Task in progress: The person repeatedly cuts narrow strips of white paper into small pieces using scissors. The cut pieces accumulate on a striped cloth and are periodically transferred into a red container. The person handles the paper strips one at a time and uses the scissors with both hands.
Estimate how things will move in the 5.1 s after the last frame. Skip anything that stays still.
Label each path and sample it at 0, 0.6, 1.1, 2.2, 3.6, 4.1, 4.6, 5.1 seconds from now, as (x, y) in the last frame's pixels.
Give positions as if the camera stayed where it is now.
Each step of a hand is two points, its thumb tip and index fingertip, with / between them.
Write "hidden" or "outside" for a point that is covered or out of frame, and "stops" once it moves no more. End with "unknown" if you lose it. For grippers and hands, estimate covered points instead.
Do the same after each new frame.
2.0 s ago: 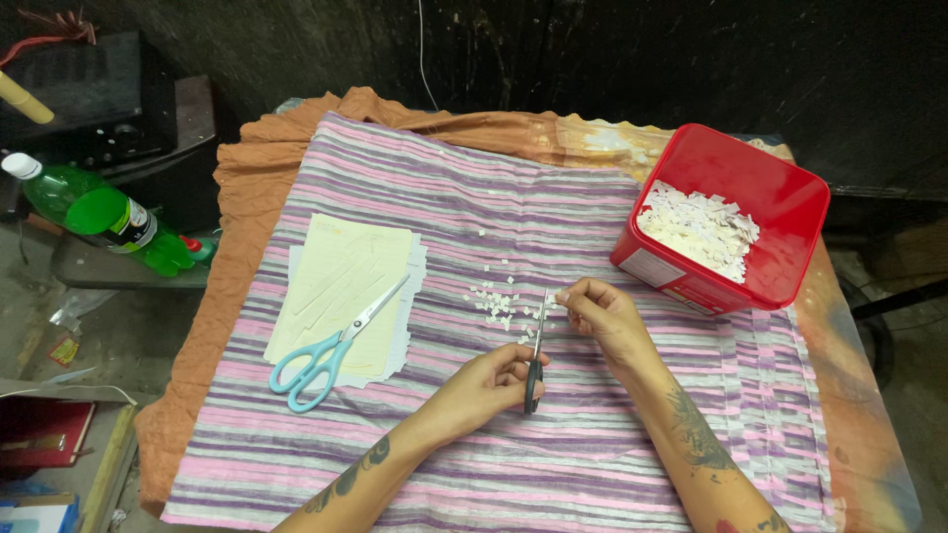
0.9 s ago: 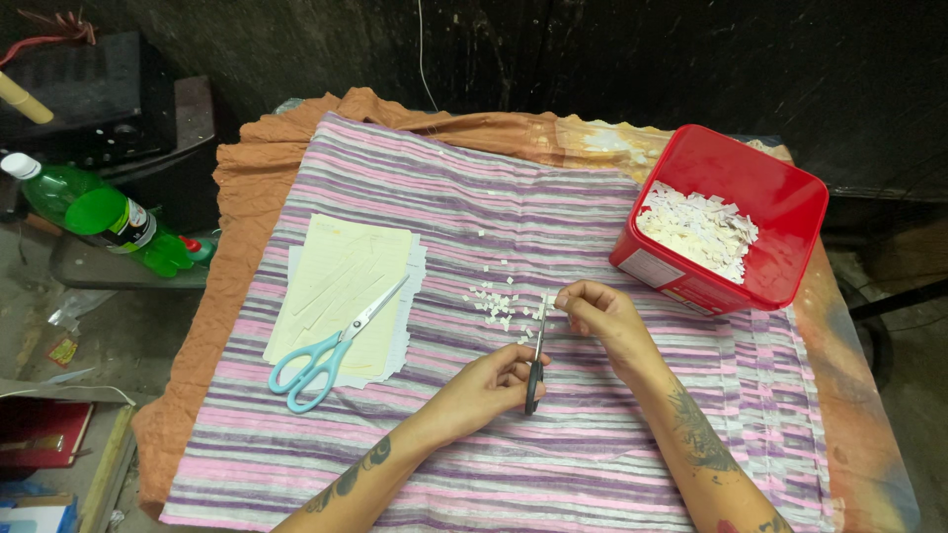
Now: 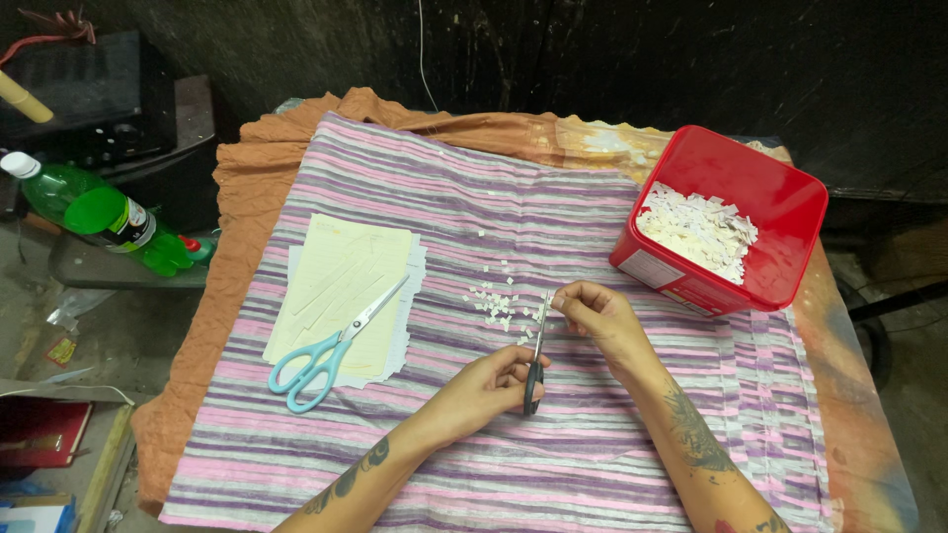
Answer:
black-handled scissors: (535, 363) (439, 357) (437, 380) (437, 380) (437, 380) (437, 380) (444, 344) (525, 345)
short white paper strip: (551, 301) (529, 316) hidden hidden hidden hidden hidden hidden
white paper strip: hidden hidden hidden (301, 306) (545, 321) (556, 315) (574, 300) (588, 275)
left hand: (542, 391)/(549, 366) (439, 389)/(426, 364) (263, 338)/(261, 327) (266, 327)/(259, 317) (505, 331)/(492, 333) (442, 354)/(430, 345) (435, 378)/(436, 352) (521, 381)/(532, 341)
right hand: (557, 300)/(553, 305) (532, 325)/(536, 319) (386, 361)/(383, 339) (360, 372)/(350, 347) (525, 325)/(526, 330) (552, 314)/(555, 322) (575, 300)/(571, 297) (593, 274)/(588, 276)

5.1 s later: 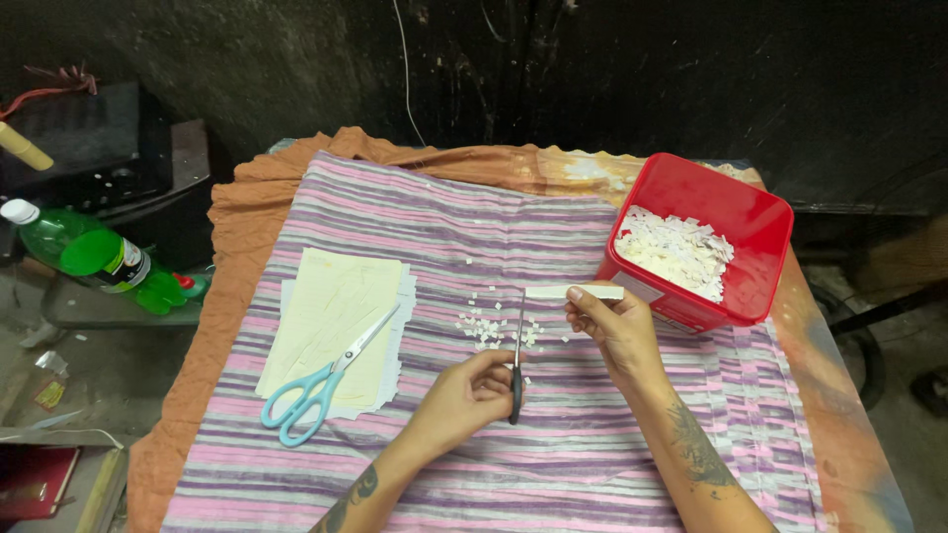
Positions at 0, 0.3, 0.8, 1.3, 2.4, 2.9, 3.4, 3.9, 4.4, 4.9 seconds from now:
white paper strip: (573, 293) (562, 298) (564, 303) (562, 305) stops
right hand: (577, 293)/(573, 294) (564, 298)/(560, 300) (563, 301)/(560, 305) (555, 307)/(553, 310) (551, 310)/(547, 314) (551, 308)/(549, 313) (550, 309)/(547, 311) (548, 309)/(545, 313) stops

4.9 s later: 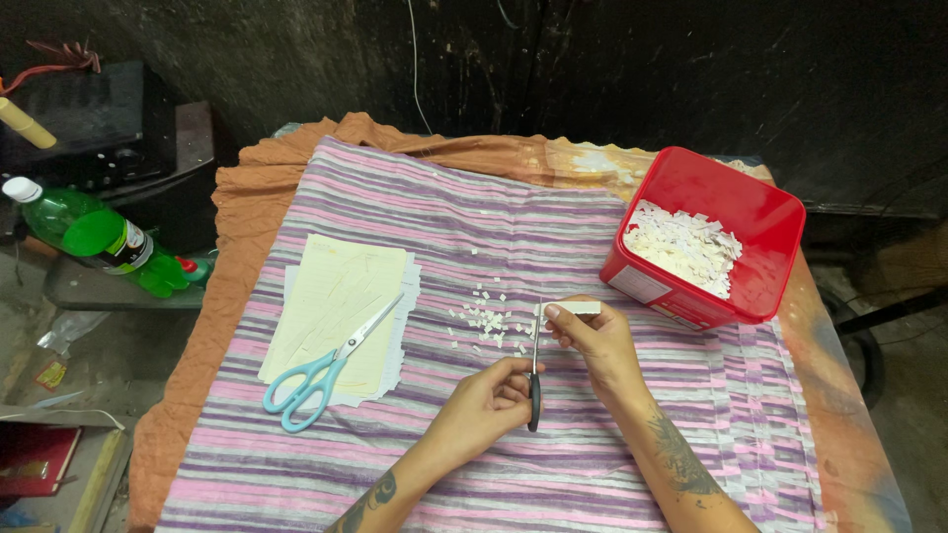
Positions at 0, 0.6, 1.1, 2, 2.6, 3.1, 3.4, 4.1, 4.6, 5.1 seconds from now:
left hand: (530, 408)/(540, 369) (525, 406)/(539, 369) (529, 408)/(542, 372) (532, 408)/(543, 373) (535, 408)/(545, 375) (537, 408)/(547, 375) (538, 408)/(550, 375) stops
right hand: (553, 311)/(550, 313) (583, 304)/(578, 308) (582, 305)/(577, 309) (574, 308)/(571, 311) (571, 308)/(570, 311) (567, 310)/(565, 312) (567, 308)/(568, 313) (565, 310)/(567, 319) stops

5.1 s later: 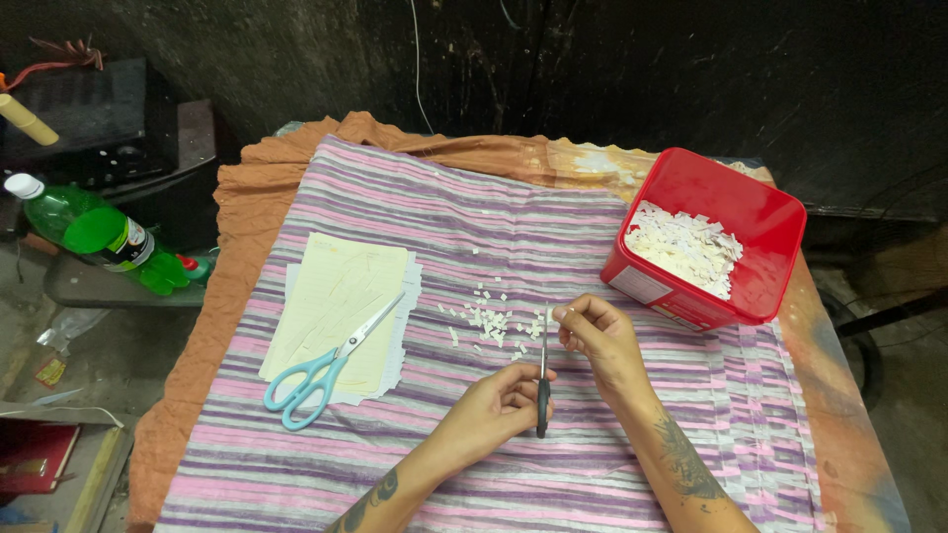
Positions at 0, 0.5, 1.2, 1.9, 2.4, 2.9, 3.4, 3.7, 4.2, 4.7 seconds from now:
black-handled scissors: (544, 379) (542, 380) (539, 379) (541, 382) (544, 384) (544, 384) (534, 384) (454, 389) (410, 445) (410, 445)
white paper strip: (552, 314) (552, 314) (553, 314) (554, 315) (554, 316) (552, 318) (550, 318) (530, 332) hidden hidden
left hand: (544, 413)/(554, 381) (538, 415)/(550, 381) (538, 413)/(550, 380) (539, 417)/(551, 385) (543, 417)/(555, 385) (542, 418)/(553, 386) (533, 418)/(545, 385) (448, 424)/(444, 390) (308, 404)/(308, 388) (243, 389)/(228, 375)
right hand: (561, 312)/(563, 320) (559, 312)/(561, 320) (570, 309)/(565, 319) (564, 312)/(561, 318) (562, 311)/(559, 317) (561, 313)/(555, 319) (558, 316)/(553, 321) (540, 344)/(534, 332) (418, 370)/(416, 357) (282, 420)/(263, 392)

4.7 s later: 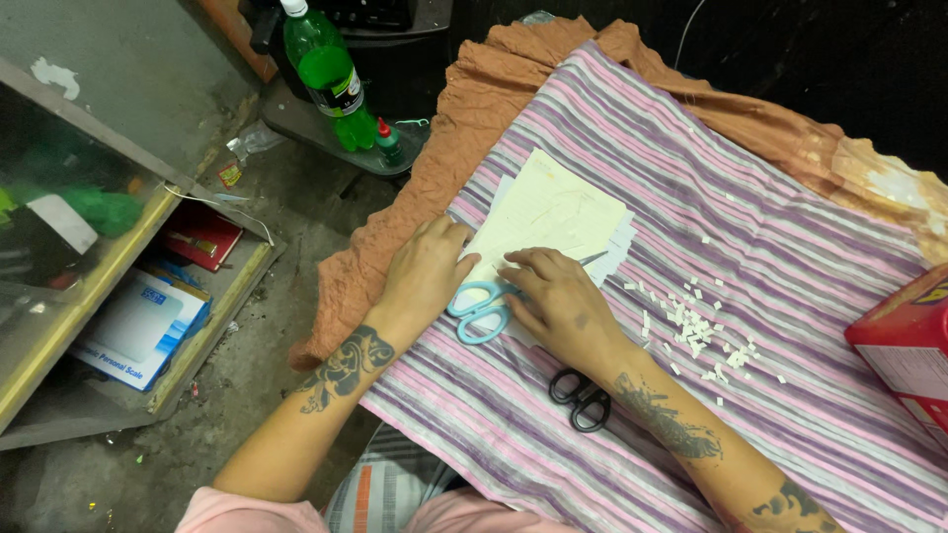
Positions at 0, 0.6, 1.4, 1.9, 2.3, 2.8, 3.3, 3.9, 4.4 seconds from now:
black-handled scissors: (584, 394) (584, 394) (584, 394) (584, 394) (624, 368) (707, 356) (753, 379) (740, 378) (744, 381)
white paper strip: hidden hidden (573, 211) (777, 347) (828, 366) (869, 363) (874, 354) (852, 355) (851, 357)
left hand: (475, 259)/(468, 240) (466, 244)/(458, 238) (545, 240)/(543, 232) (733, 350)/(721, 341) (619, 393)/(627, 362) (710, 393)/(712, 354) (755, 412)/(758, 372) (748, 415)/(748, 380) (747, 416)/(754, 382)
right hand: (509, 304)/(502, 272) (504, 299)/(502, 265) (570, 296)/(578, 247) (752, 350)/(743, 343) (814, 362)/(803, 359) (864, 360)/(851, 354) (867, 345)/(854, 345) (857, 351)/(842, 349) (848, 350)/(833, 350)

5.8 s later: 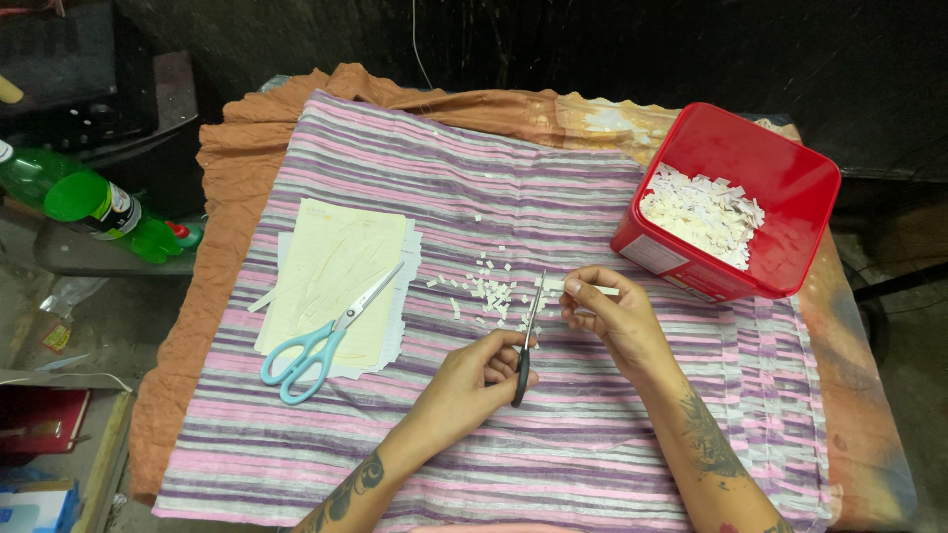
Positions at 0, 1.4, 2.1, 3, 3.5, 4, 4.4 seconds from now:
white paper strip: (581, 287) (575, 285) (574, 283) (569, 286) (569, 288) (561, 286) (561, 282)

